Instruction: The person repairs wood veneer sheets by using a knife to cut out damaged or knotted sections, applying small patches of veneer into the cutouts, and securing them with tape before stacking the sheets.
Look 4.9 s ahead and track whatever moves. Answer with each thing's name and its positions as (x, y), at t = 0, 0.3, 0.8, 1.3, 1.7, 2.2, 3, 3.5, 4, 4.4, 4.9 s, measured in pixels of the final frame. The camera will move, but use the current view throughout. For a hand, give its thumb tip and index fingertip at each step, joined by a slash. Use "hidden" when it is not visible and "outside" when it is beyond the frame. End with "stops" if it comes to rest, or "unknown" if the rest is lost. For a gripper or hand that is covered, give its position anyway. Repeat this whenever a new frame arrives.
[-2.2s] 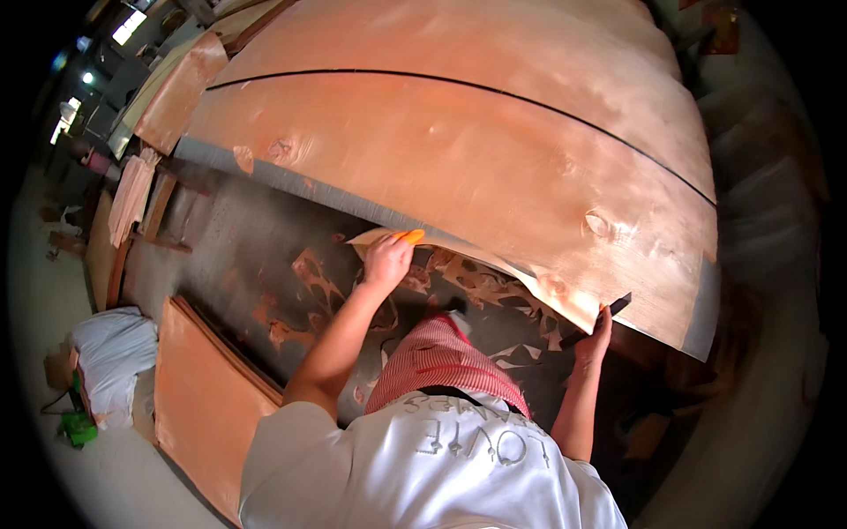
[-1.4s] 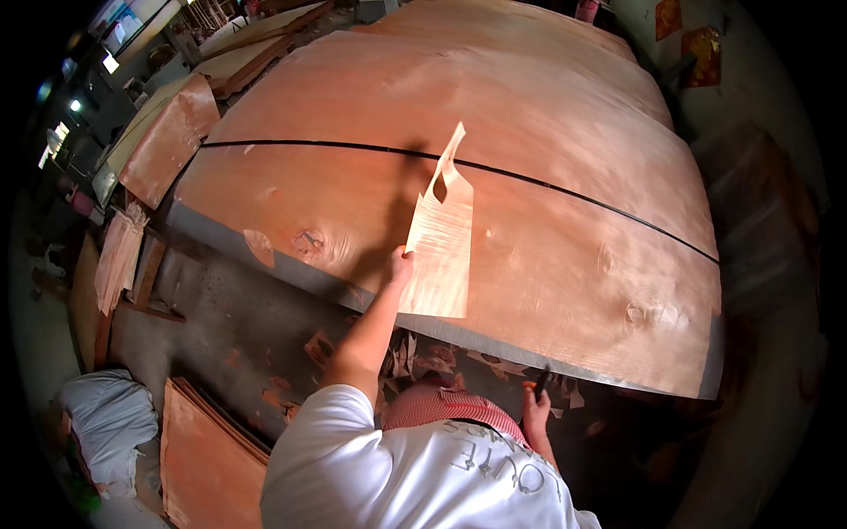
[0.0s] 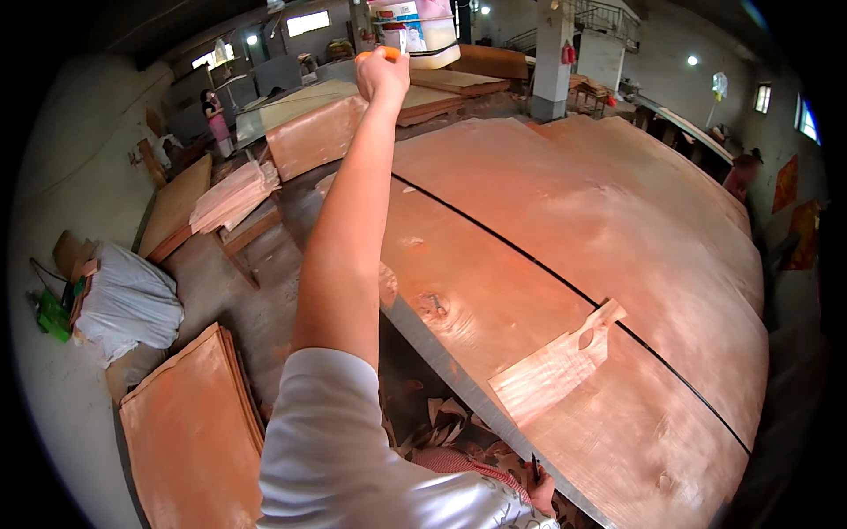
black-bladed knife: (536, 471) (529, 451) (495, 304) (543, 335) (529, 308) (563, 373) (645, 516) outside outside (661, 500) (656, 500)
long white perforated tape strip: hidden (381, 99) (444, 177) (495, 213) (466, 181) (510, 195) stops
short white tape piece: hidden hidden hidden hidden hidden (557, 396) (651, 507) outside (665, 527) (665, 487) (662, 486)
left hand: (406, 58)/(397, 60) (388, 169)/(375, 173) (474, 387)/(468, 382) (409, 298)/(423, 297) (487, 267)/(499, 259) (528, 297)/(538, 293) (641, 490)/(643, 480) (645, 505)/(661, 484) stops
right hand: (527, 468)/(529, 470) (520, 446)/(519, 443) (468, 307)/(463, 316) (518, 331)/(512, 336) (509, 308)/(501, 317) (551, 377)/(556, 362) (641, 518)/(636, 520) outside outside (659, 493)/(654, 497) (653, 493)/(649, 497)

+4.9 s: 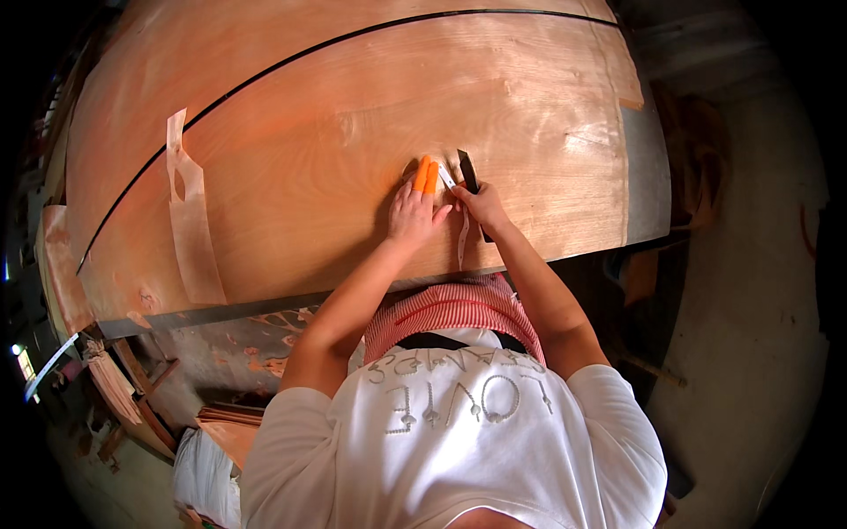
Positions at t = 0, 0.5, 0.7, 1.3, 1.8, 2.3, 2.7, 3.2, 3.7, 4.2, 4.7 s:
black-bladed knife: (474, 190) (486, 196) (489, 198) (455, 205) (503, 220) hidden hidden hidden hidden hidden hidden
veneer strip with cut-out holes: (193, 218) (193, 218) (193, 218) (193, 218) (193, 218) (190, 215) (194, 225) (220, 293) (229, 373) (183, 383) (157, 365)
short white tape piece: (449, 180) (463, 195) (456, 186) (424, 190) (447, 182) (427, 183) (427, 183) (427, 183) (427, 183) hidden hidden
left hand: (446, 210)/(433, 172) (452, 230)/(458, 190) (447, 224)/(447, 191) (417, 220)/(422, 187) (424, 227)/(434, 190) (243, 248)/(216, 233) (220, 260)/(212, 251) (235, 348)/(233, 341) (227, 400)/(227, 396) (200, 410)/(201, 406) (174, 402)/(173, 397)
right hand: (455, 187)/(455, 195) (483, 208)/(488, 213) (473, 199)/(472, 208) (437, 204)/(437, 214) (486, 226)/(491, 231) (468, 316)/(479, 315) (459, 316)/(466, 313) (425, 373)/(429, 363) (362, 380)/(367, 376) (295, 385)/(301, 375) (237, 357)/(241, 352)

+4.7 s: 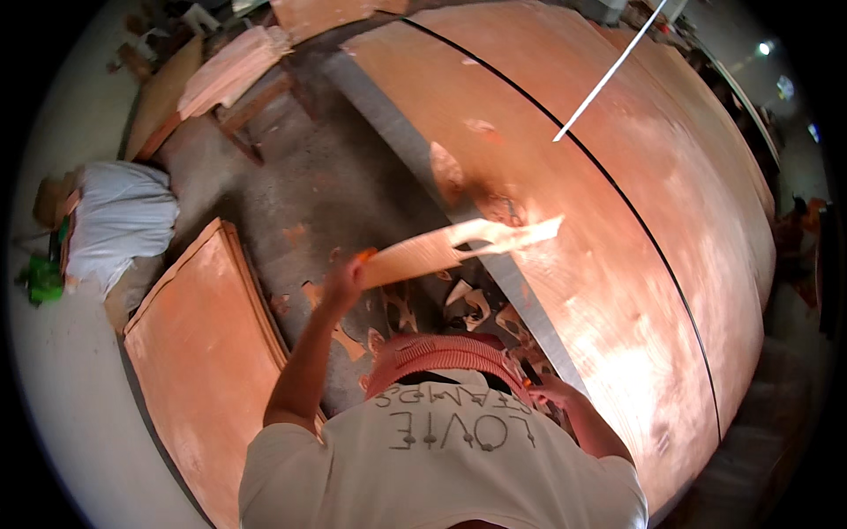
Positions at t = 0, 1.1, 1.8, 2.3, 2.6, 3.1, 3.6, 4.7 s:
black-bladed knife: hidden (539, 260) (531, 275) (544, 269) (529, 279) (500, 236) (497, 240) (519, 210)
veneer strip with cut-out holes: (443, 247) (511, 180) (513, 200) (520, 191) (513, 201) (513, 193) (514, 191) (507, 171)
left hand: (360, 267)/(363, 260) (481, 182)/(494, 181) (477, 205)/(491, 199) (491, 187)/(496, 185) (485, 203)/(494, 190) (489, 197)/(500, 182) (495, 207)/(500, 181) (495, 205)/(499, 181)
right hand: (527, 393)/(527, 392) (539, 246)/(539, 245) (523, 266)/(520, 271) (542, 256)/(536, 259) (521, 271)/(518, 279) (496, 247)/(508, 235) (499, 244)/(498, 249) (532, 220)/(505, 204)

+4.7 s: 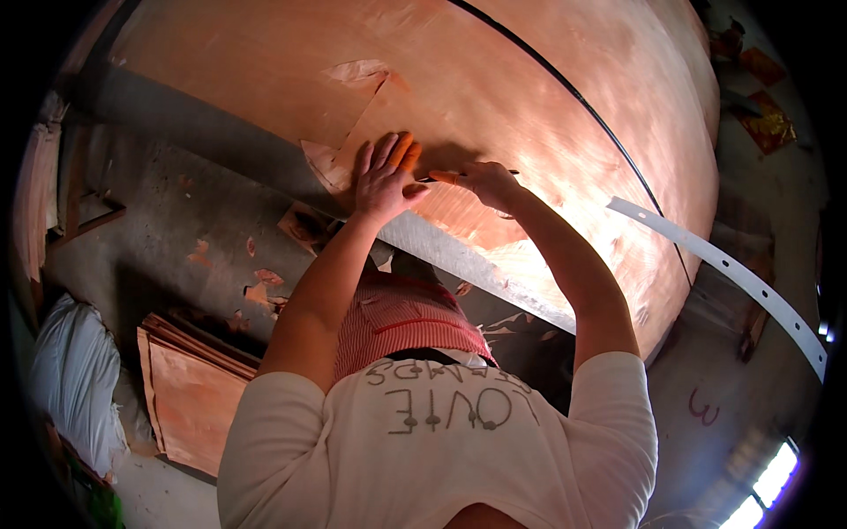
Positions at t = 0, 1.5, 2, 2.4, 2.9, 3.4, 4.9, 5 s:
black-bladed knife: (457, 176) (489, 258) (512, 257) (541, 247) (536, 233) (494, 224) stops
veneer strip with cut-out holes: (426, 139) (444, 163) (453, 167) (454, 165) (436, 154) (422, 145) (378, 38) (378, 38)
left hand: (423, 187)/(416, 149) (441, 205)/(440, 198) (443, 204)/(442, 198) (445, 207)/(451, 194) (438, 204)/(452, 188) (442, 206)/(453, 190) (452, 257)/(471, 224) (449, 256)/(467, 222)
right hand: (477, 183)/(434, 175) (486, 271)/(500, 252) (511, 244)/(512, 239) (525, 243)/(537, 239) (525, 224)/(537, 224) (479, 219)/(501, 206) (483, 225)/(487, 214) (488, 225)/(490, 214)

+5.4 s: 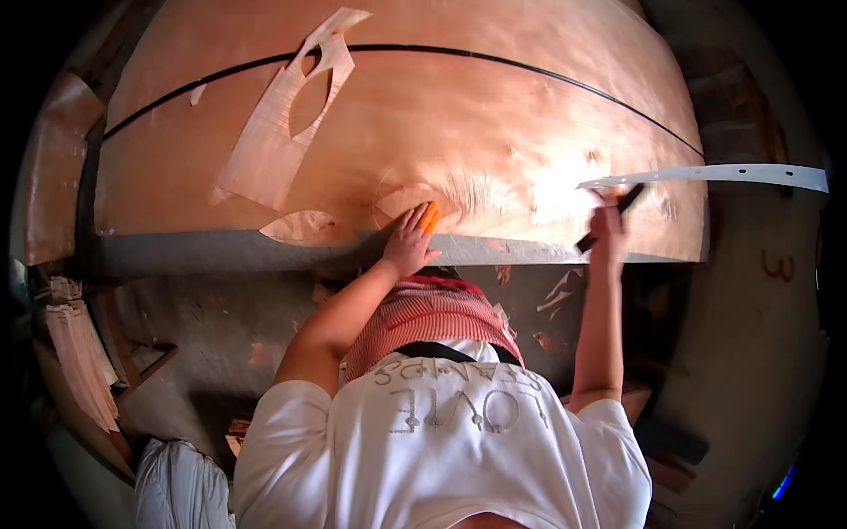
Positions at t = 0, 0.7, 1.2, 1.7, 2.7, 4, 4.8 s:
black-bladed knife: (611, 217) (712, 172) (742, 210) (656, 131) (479, 228) (501, 225) (435, 192)
long white perforated tape strip: (708, 172) (764, 108) (773, 183) (784, 134) stops
short white tape piece: hidden hidden hidden (624, 154) (476, 248) (477, 219) (425, 189)
right hand: (608, 201)/(602, 188) (702, 164)/(658, 65) (736, 214)/(719, 171) (664, 108)/(657, 102) (469, 236)/(464, 236) (499, 234)/(501, 237) (426, 204)/(430, 208)

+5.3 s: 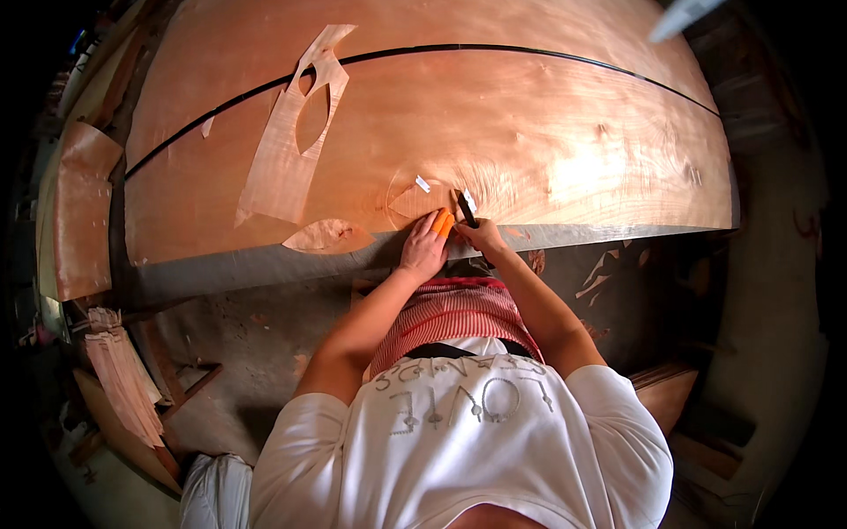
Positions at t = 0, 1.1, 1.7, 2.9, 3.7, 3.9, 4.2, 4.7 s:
black-bladed knife: (468, 216) (411, 198) (510, 249) (585, 281) (596, 307) (594, 310) (591, 297) (591, 270)
short white tape piece: (457, 225) (389, 207) stops
left hand: (443, 244)/(443, 222) (399, 233)/(391, 208) (257, 100)/(235, 77) unknown
right hand: (456, 225)/(456, 231) (399, 202)/(407, 213) (502, 256)/(504, 260) (578, 288)/(575, 287) (590, 312)/(586, 311) (587, 317)/(583, 315) (587, 303)/(585, 302) (590, 280)/(595, 269)

